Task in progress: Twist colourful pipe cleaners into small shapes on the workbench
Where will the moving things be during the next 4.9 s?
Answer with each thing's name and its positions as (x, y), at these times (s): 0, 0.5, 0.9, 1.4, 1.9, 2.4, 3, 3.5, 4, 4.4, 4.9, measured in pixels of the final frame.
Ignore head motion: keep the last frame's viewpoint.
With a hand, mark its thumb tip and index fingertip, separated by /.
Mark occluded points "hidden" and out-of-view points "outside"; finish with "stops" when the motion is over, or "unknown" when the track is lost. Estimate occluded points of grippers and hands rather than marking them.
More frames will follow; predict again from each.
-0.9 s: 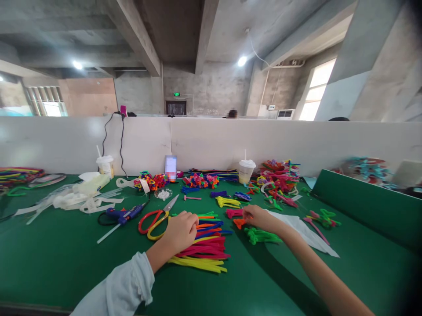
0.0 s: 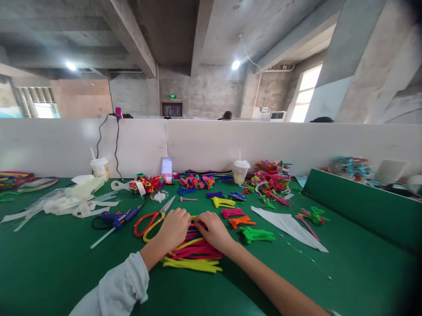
orange pipe cleaner: (193, 221) (194, 212) (194, 207) (196, 215) (201, 227) (197, 223) (205, 230) (203, 230) (192, 215) (205, 230) (205, 227)
left hand: (189, 220)/(190, 224) (187, 216)/(187, 217) (190, 210)/(188, 212) (191, 212)/(187, 212) (194, 220)/(192, 224) (195, 221)/(194, 227) (194, 221)/(193, 227) (195, 221)/(195, 230) (190, 216)/(190, 224) (196, 218)/(195, 222) (196, 215)/(195, 219)
right hand: (196, 223)/(196, 226) (204, 211)/(200, 212) (200, 211)/(202, 217) (197, 216)/(199, 220) (198, 220)/(201, 221) (197, 225)/(201, 229) (199, 221)/(198, 228) (199, 227)/(202, 230) (199, 221)/(197, 223) (199, 215)/(200, 221) (200, 213)/(202, 216)

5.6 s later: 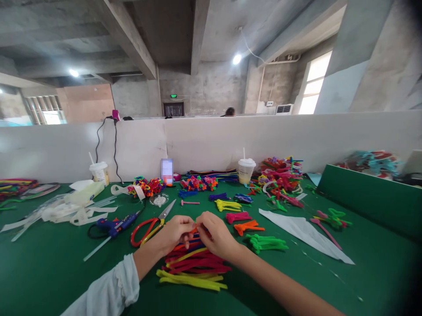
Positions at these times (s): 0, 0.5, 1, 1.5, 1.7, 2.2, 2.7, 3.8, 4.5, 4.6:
orange pipe cleaner: (195, 231) (207, 222) (184, 203) (191, 196) (195, 190) (193, 186) (193, 189) (190, 182) (199, 176) (201, 178)
left hand: (199, 225)/(194, 232) (198, 214)/(199, 220) (188, 203)/(186, 211) (189, 196)/(187, 196) (190, 193)/(191, 195) (189, 191)/(190, 194) (188, 198)/(191, 200) (188, 185)/(187, 187) (193, 183)/(192, 182) (194, 183)/(194, 183)
right hand: (198, 230)/(197, 232) (202, 214)/(203, 219) (192, 206)/(192, 210) (190, 195)/(192, 199) (193, 190)/(195, 197) (193, 186)/(194, 195) (191, 188)/(194, 196) (192, 186)/(193, 198) (202, 191)/(204, 199) (205, 193)/(206, 200)

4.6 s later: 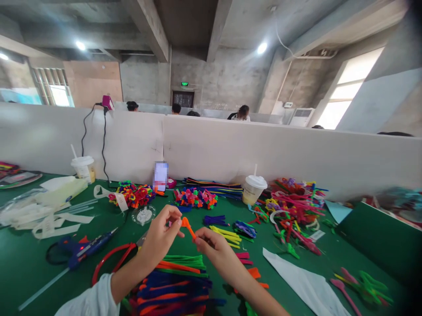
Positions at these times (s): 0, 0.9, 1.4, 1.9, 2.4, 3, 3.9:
orange pipe cleaner: (189, 228) (245, 277) (243, 285) (246, 312) stops
orange pipe cleaner: (179, 267) (179, 267) (179, 267) (171, 261) (170, 247) (171, 253) (178, 278)
left hand: (182, 219)/(181, 217) (160, 245)/(165, 246) (160, 255)/(165, 257) (161, 259)/(160, 266) (159, 254)/(159, 257) (163, 259)/(162, 258) (163, 266)/(167, 269)
right hand: (194, 236)/(195, 245) (252, 263)/(246, 268) (261, 275)/(246, 267) (181, 268)/(177, 264) (177, 256)/(173, 258) (170, 264)/(171, 264) (169, 275)/(169, 278)

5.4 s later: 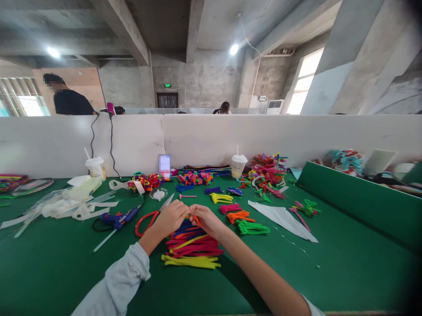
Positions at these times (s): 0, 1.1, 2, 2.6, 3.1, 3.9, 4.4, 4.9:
orange pipe cleaner: (195, 219) (189, 211) (191, 217) (195, 219) (190, 214) (192, 218) (189, 219) (192, 220)
left hand: (187, 211)/(186, 216) (187, 208)/(186, 216) (187, 211)/(187, 217) (186, 213)/(187, 215) (187, 210)/(185, 219) (187, 207)/(187, 205) (186, 206)/(186, 205) (187, 209)/(189, 209)

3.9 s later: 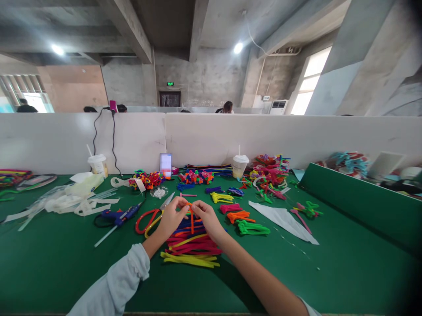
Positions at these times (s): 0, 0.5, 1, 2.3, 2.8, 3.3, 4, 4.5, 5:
orange pipe cleaner: (192, 217) (189, 218) (192, 219) (190, 222) (188, 210) (187, 202) (235, 202) (239, 211) (238, 212)
left hand: (188, 206)/(187, 204) (186, 205)/(186, 204) (187, 207)/(190, 208) (188, 207)/(190, 202) (180, 200)/(182, 198) (177, 199)/(178, 197) (187, 216)/(189, 218) (185, 213)/(187, 215) (181, 216)/(182, 218)
right hand: (191, 205)/(192, 210) (191, 205)/(193, 210) (193, 204)/(195, 209) (191, 207)/(194, 212) (186, 212)/(187, 217) (195, 203)/(195, 208) (242, 201)/(243, 207) (248, 210)/(245, 211) (191, 212)/(191, 215)

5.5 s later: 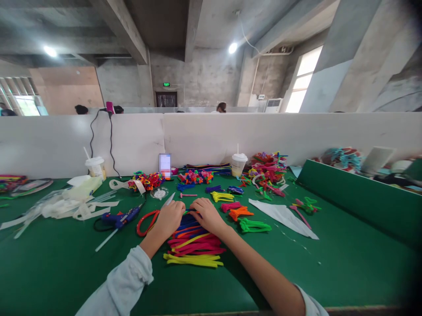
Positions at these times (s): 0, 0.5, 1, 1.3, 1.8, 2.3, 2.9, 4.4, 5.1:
blue pipe cleaner: (187, 212) (187, 202) (186, 208) (185, 206) (187, 208) (188, 207) (187, 209) (190, 216) (199, 221)
left hand: (184, 209)/(184, 212) (178, 203)/(181, 202) (183, 205)/(184, 204) (186, 205)/(184, 206) (189, 208)/(186, 211) (191, 208)/(189, 212) (188, 209)/(188, 213) stops
right hand: (192, 212)/(190, 210) (196, 205)/(190, 205) (188, 210)/(187, 220) (188, 208)/(188, 211) (190, 207)/(192, 210) (190, 207)/(191, 209) (189, 209)/(191, 211) (189, 210)/(193, 218) (191, 212)/(193, 217)

